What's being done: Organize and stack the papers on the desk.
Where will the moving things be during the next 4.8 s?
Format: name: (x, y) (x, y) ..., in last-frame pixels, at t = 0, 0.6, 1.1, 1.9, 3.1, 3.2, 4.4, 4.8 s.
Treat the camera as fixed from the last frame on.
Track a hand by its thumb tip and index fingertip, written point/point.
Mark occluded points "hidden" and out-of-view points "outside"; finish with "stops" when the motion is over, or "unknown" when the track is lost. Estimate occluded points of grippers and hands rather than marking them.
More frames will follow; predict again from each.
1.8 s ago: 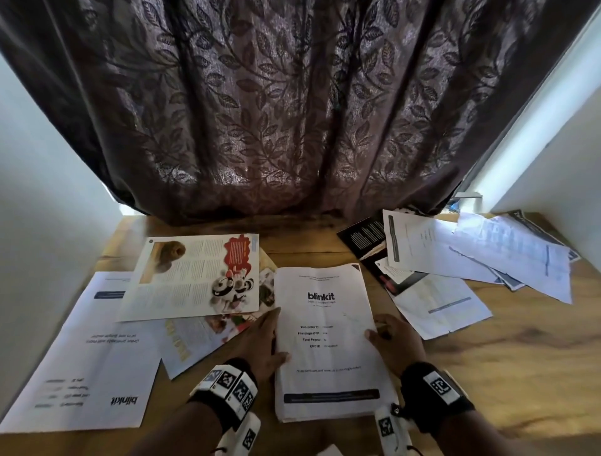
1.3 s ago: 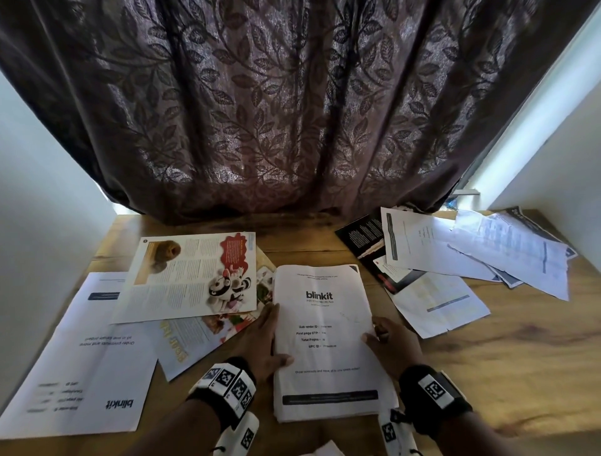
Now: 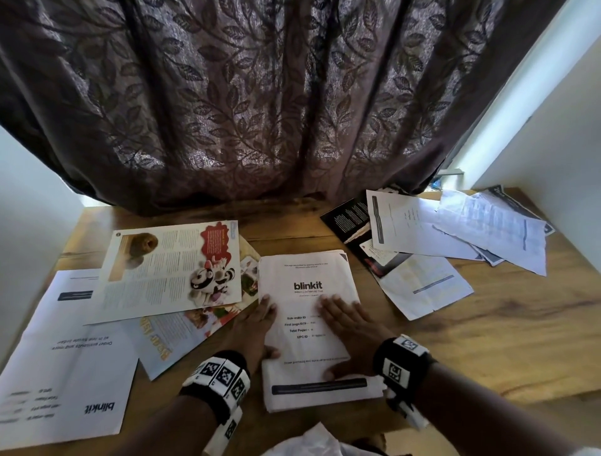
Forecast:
white sheet with blue table: (494, 228) (494, 228) (494, 228) (498, 226) (392, 270) (366, 277) (314, 323) (312, 321)
left hand: (282, 346)/(275, 295) (308, 398)/(302, 306) (292, 389)/(282, 297) (381, 274)/(365, 256) (293, 235)/(319, 259) (307, 244)/(326, 268) (284, 369)/(276, 297) (277, 380)/(274, 300)
right hand: (324, 378)/(321, 304) (336, 378)/(333, 300) (342, 379)/(333, 301) (482, 252)/(502, 232) (415, 269)/(408, 271) (401, 280)/(394, 279) (353, 302)/(351, 277) (266, 326)/(272, 287)

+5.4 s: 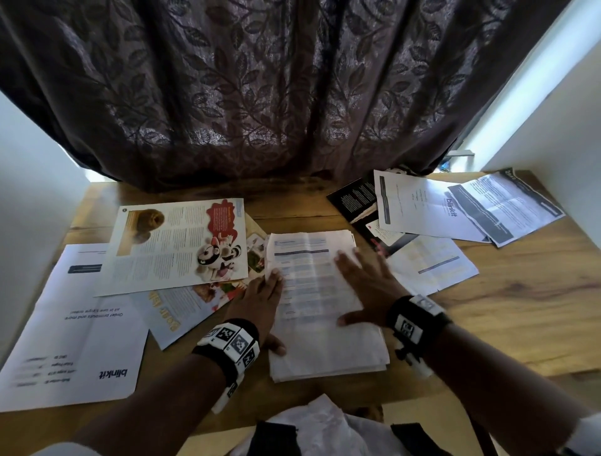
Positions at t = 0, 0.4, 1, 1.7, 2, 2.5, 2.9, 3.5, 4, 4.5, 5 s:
printed sheet with dark header and footer: (505, 206) (505, 206) (505, 206) (505, 206) (498, 206) (494, 217) (383, 255) (309, 297) (317, 301) stops
left hand: (287, 354)/(281, 274) (286, 355)/(280, 275) (310, 365)/(284, 285) (421, 238)/(413, 220) (443, 228)/(436, 214) (405, 189)/(405, 215) (344, 210)/(363, 233) (280, 299)/(273, 276) (284, 298)/(269, 277) (294, 317)/(280, 267) (290, 319)/(280, 273)
right hand: (335, 323)/(337, 257) (330, 356)/(338, 287) (332, 357)/(341, 287) (482, 242)/(495, 214) (490, 237)/(496, 232) (508, 235)/(480, 227) (430, 283)/(415, 291) (374, 327)/(351, 321) (366, 304)/(364, 289) (346, 302)/(348, 268) (326, 327)/(336, 264)

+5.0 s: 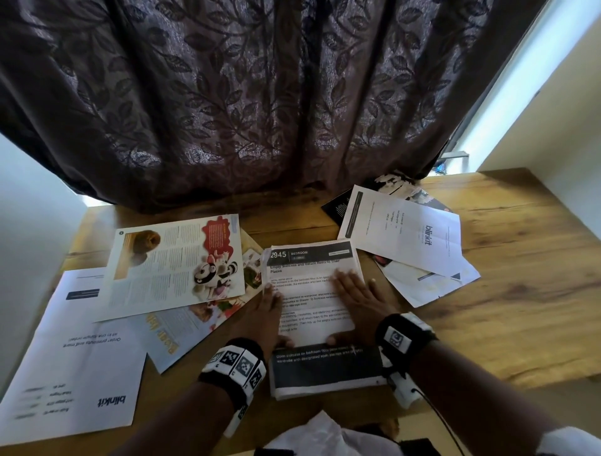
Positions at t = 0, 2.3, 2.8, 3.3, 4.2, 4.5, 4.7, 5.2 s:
white blinkit cover sheet: (404, 230) (322, 315) (326, 314) (322, 313) (328, 314) stops
white sheet with yellow table: (424, 285) (424, 285) (424, 285) (424, 285) (424, 285) (449, 265) (449, 259) (423, 212)
left hand: (290, 335)/(278, 288) (267, 312)/(266, 293) (273, 309)/(258, 285) (298, 313)/(265, 291) (305, 313)/(258, 277) (303, 313)/(258, 274) (303, 314)/(257, 275) (383, 274)/(348, 227)
right hand: (326, 342)/(333, 276) (369, 323)/(362, 322) (370, 316)/(352, 311) (358, 321)/(351, 304) (383, 303)/(380, 279) (417, 303)/(411, 287) (424, 283)/(417, 281) (430, 186)/(432, 155)

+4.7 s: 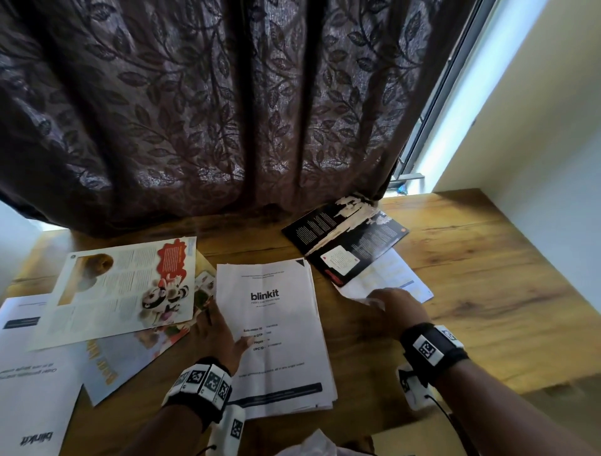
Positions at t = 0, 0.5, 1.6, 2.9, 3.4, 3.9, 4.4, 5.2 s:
stack of white papers: (272, 337) (272, 337) (272, 337) (275, 334) (285, 309) (299, 284) (310, 324) (310, 326)
white sheet with yellow table: (387, 279) (335, 237) (255, 333) (274, 332) hidden hidden hidden hidden
left hand: (252, 337)/(206, 298) (307, 297)/(283, 250) (237, 293)/(251, 275) (244, 328)/(216, 320) (256, 315)/(252, 299) (267, 307)/(258, 290) (289, 329)/(250, 287) (283, 344)/(271, 273)
right hand: (371, 302)/(366, 300) (352, 210)/(354, 182) (252, 295)/(239, 256) (312, 330)/(319, 330) (301, 303)/(318, 288) (315, 305)/(321, 280) (337, 308)/(347, 280) (327, 333)/(333, 273)

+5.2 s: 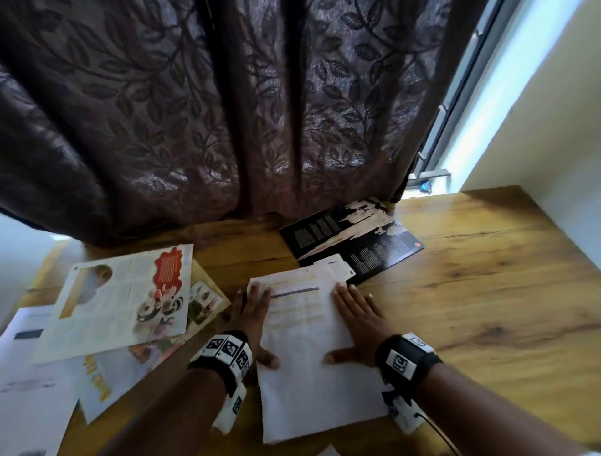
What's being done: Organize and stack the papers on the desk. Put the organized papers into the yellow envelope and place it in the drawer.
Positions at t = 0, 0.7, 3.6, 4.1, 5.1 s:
yellow and white blinkit envelope: hidden hidden (406, 173) (307, 245) (133, 324)
left hand: (277, 368)/(268, 288) (346, 390)/(354, 337) (368, 230)/(368, 219) (249, 253)/(251, 253) (223, 339)/(226, 325)
right hand: (324, 360)/(336, 288) outside outside/(459, 451) (407, 442)/(439, 360) (352, 338)/(353, 328)

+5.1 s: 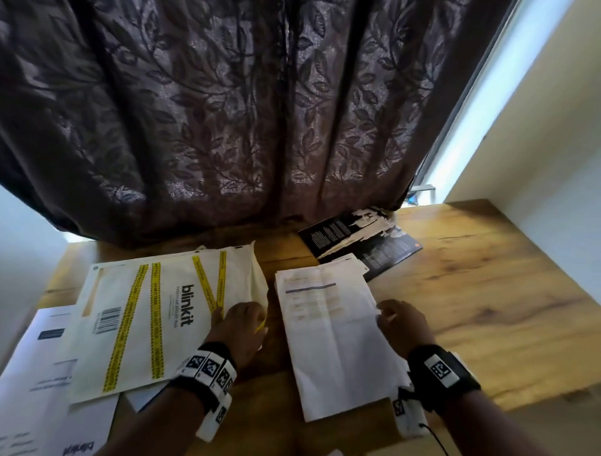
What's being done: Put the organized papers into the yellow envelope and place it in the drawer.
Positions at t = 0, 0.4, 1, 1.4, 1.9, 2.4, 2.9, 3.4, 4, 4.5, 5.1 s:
stack of white papers: (333, 337) (331, 337) (338, 328) (344, 273) (337, 285) (368, 276) (372, 269) (364, 307) (376, 288) (369, 277) (354, 318)
yellow and white blinkit envelope: (169, 318) (167, 317) (167, 317) (167, 317) (167, 317) (167, 317) (167, 317) (167, 317) (185, 313) (236, 299) (233, 283)
left hand: (267, 324)/(266, 312) (306, 328)/(290, 334) (327, 318)/(307, 317) (333, 297)/(321, 274) (333, 305)/(299, 286) (320, 268)/(325, 257) (293, 240)/(261, 203) (310, 287)/(298, 294) (281, 300)/(272, 294) (314, 320)/(311, 314) (300, 314)/(297, 304)
right hand: (379, 319)/(377, 312) (375, 321)/(385, 324) (373, 329)/(382, 318) (389, 280)/(386, 274) (364, 317)/(366, 301) (411, 264)/(409, 196) (431, 262)/(431, 254) (419, 305)/(410, 288) (414, 312)/(413, 305) (408, 305)/(402, 294) (392, 337)/(396, 339)

